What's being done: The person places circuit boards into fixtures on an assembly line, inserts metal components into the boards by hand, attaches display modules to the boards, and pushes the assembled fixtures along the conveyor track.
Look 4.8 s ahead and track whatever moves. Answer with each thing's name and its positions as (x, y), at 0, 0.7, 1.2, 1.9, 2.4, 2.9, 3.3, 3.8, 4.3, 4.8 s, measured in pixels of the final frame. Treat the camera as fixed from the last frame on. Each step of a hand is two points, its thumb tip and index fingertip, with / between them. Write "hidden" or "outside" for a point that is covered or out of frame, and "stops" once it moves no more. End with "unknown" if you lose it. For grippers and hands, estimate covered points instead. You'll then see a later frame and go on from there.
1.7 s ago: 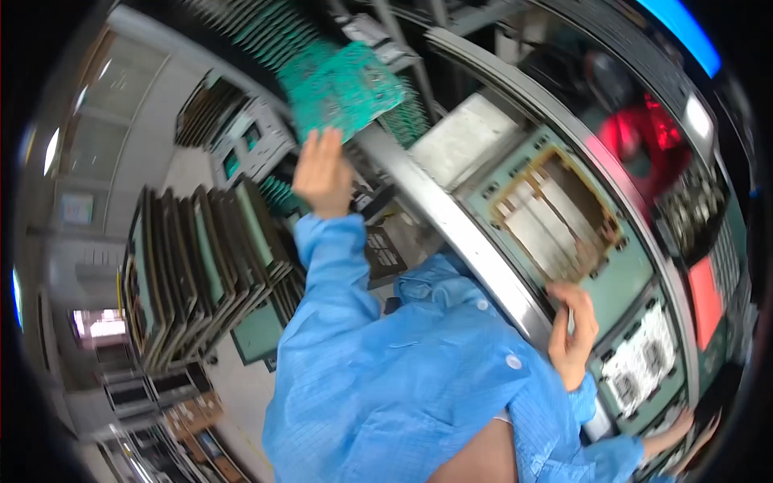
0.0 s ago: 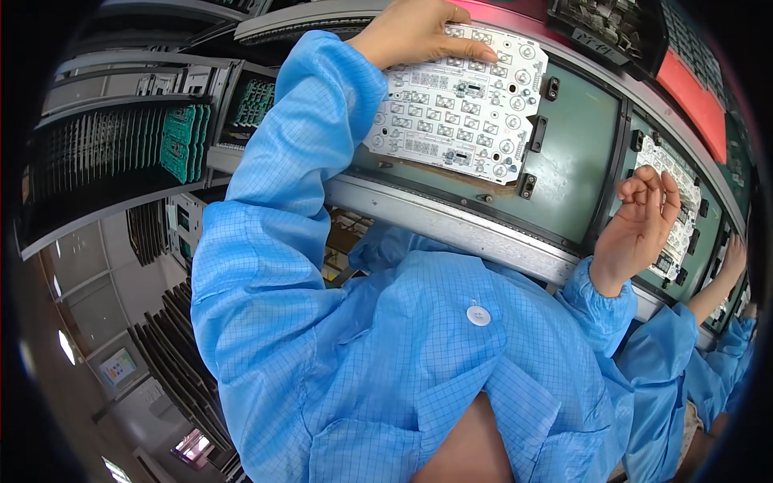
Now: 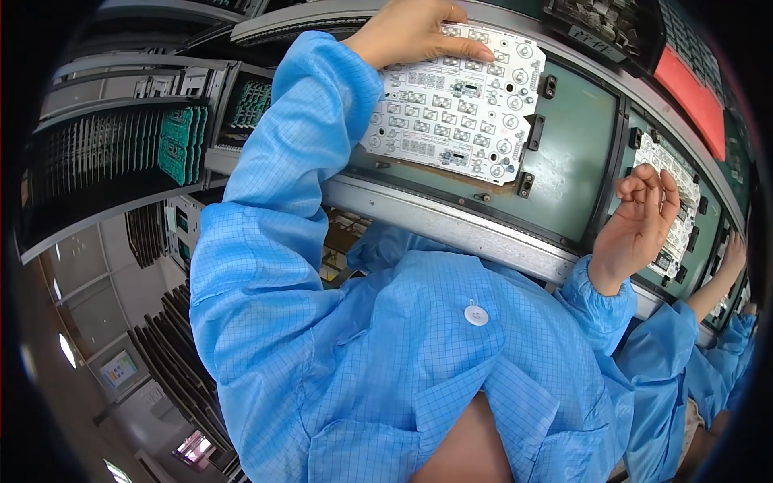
white circuit board with green back: (449, 104) (461, 115) (455, 113) (457, 113) (467, 113) stops
left hand: (488, 62)/(450, 35) (483, 102)/(484, 46) (480, 126)/(493, 81) (482, 130)/(489, 83) (486, 125)/(485, 72) (490, 132)/(484, 75) (491, 132)/(485, 75) (495, 132)/(479, 85) (379, 169)/(376, 151) (403, 164)/(394, 152)
right hand: (657, 196)/(661, 169) (654, 203)/(662, 175) (649, 199)/(657, 172) (583, 164)/(579, 136) (570, 92)/(556, 66) (568, 86)/(548, 62) (561, 78)/(535, 53) (463, 62)/(433, 39) (520, 185)/(516, 164) (500, 204)/(480, 181)

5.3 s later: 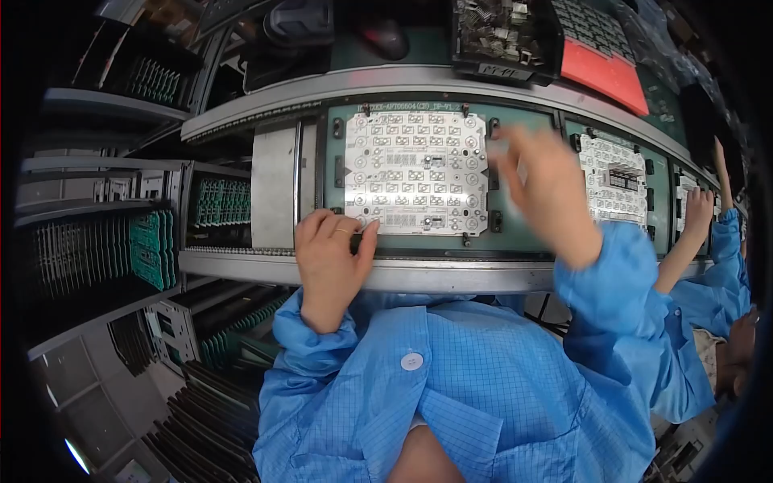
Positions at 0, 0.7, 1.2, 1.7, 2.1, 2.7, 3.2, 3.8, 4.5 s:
bunch of metal coil springs: hidden hidden (501, 6) outside outside outside (525, 2) (456, 180) (446, 188)
left hand: (365, 228)/(358, 226) (399, 194)/(394, 194) (400, 194)/(395, 195) (416, 188)/(411, 190) (402, 188)/(397, 189) (403, 191)/(398, 193) (402, 186)/(399, 180) (444, 189)/(446, 162) (452, 195)/(450, 175)
right hand: (499, 155)/(501, 135) (504, 29)/outside (510, 13)/(508, 2) (517, 2)/outside outside (487, 15)/outside outside (485, 169)/(473, 151) (471, 192)/(461, 161)

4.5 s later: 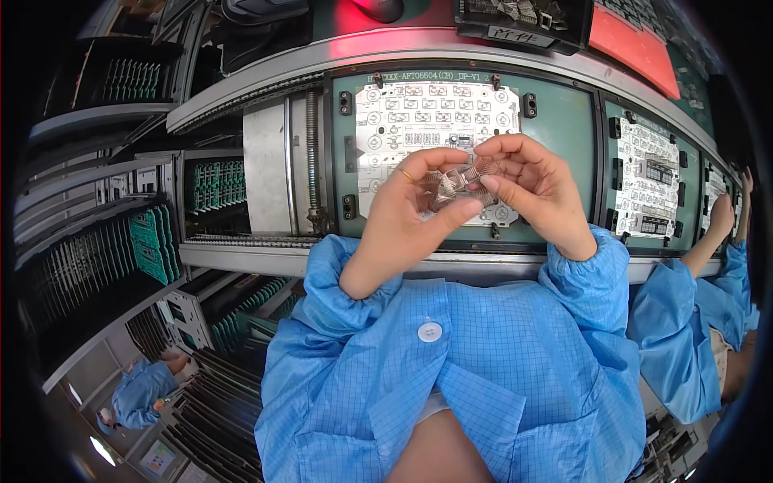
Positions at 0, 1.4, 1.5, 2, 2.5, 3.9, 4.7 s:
bunch of metal coil springs: (460, 181) (454, 186) (455, 180) (479, 166) (478, 157) (466, 170) (464, 179)
left hand: (468, 192)/(465, 166) (465, 193)/(457, 166) (460, 192)/(452, 166) (484, 191)/(473, 158) (473, 178)/(463, 161) (445, 166)/(445, 150) (451, 170)/(466, 167)
right hand: (488, 186)/(477, 148) (495, 163)/(484, 142) (497, 159)/(486, 138) (500, 161)/(488, 135) (493, 164)/(486, 129) (487, 178)/(482, 152) (485, 179)/(482, 165)

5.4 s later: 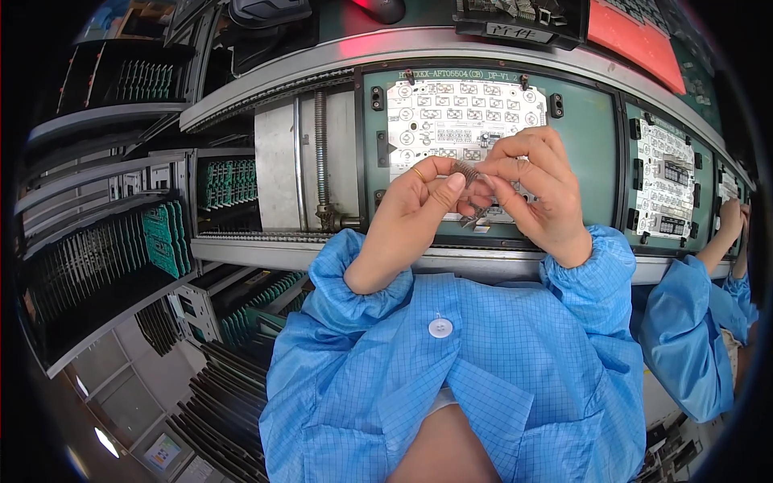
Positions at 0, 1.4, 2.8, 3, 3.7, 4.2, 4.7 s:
bunch of metal coil springs: (472, 181) (486, 206) (487, 202) (494, 207) (496, 204) (484, 193) (472, 189)
left hand: (460, 175)/(475, 172) (463, 214)/(473, 189) (472, 216)/(478, 201) (479, 222)/(488, 217) (485, 186)/(488, 182) (475, 179)/(478, 172) (486, 210)/(477, 167)
right hand: (493, 181)/(486, 166) (513, 196)/(513, 170) (501, 200)/(487, 179) (506, 195)/(495, 170) (511, 199)/(498, 150) (497, 215)/(494, 172) (493, 213)/(496, 172)

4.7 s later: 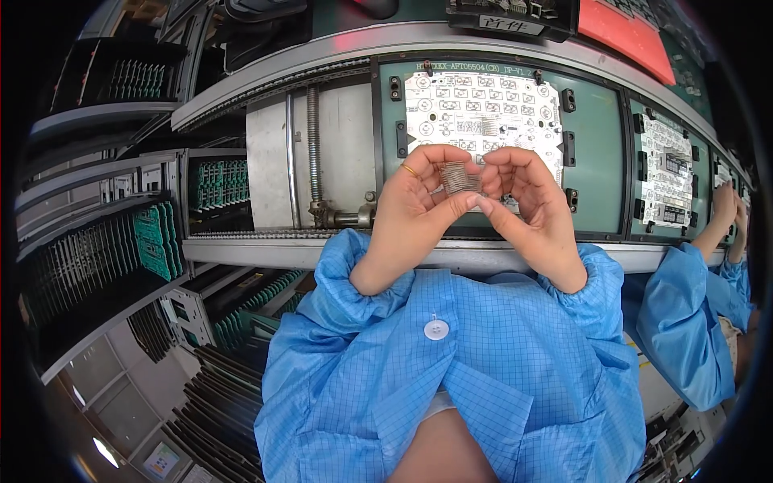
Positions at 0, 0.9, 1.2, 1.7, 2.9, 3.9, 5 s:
bunch of metal coil springs: (460, 179) (472, 185) (474, 187) (476, 184) (469, 170) (470, 185) (487, 184)
left hand: (476, 201)/(465, 155) (472, 192)/(474, 160) (460, 187)/(468, 163) (465, 190)/(465, 171) (454, 180)/(455, 161) (446, 156)/(466, 194) (471, 179)/(473, 166)
right hand: (483, 204)/(485, 160) (489, 196)/(493, 159) (485, 195)/(485, 150) (489, 192)/(484, 164) (482, 191)/(481, 143) (492, 188)/(476, 156) (504, 186)/(502, 156)

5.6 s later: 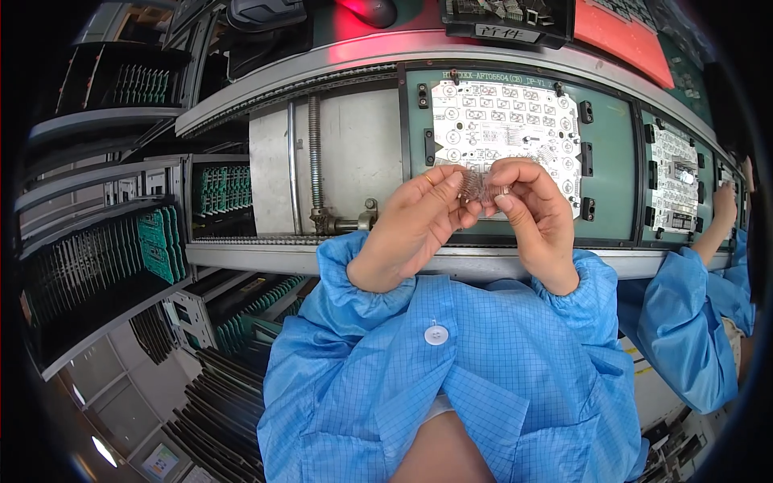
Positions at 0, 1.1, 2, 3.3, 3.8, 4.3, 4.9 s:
bunch of metal coil springs: (479, 186) (493, 180) (527, 157) (527, 157) hidden hidden hidden
metal coil spring: hidden hidden (645, 167) (547, 116) (545, 116) stops
metal coil spring: hidden hidden (441, 224) (397, 204) (502, 105) (509, 111) (506, 117)
left hand: (453, 173)/(476, 175) (493, 191)/(498, 156) (435, 235)/(440, 216) (397, 214)/(402, 187) (501, 111)/(507, 99) (511, 118)/(515, 105) (490, 148)/(501, 131)
right hand: (499, 197)/(495, 175) (504, 196)/(504, 162) (638, 173)/(640, 150) (555, 137)/(553, 107) (547, 166)/(543, 147) (565, 155)/(569, 134) (563, 151)/(561, 121)

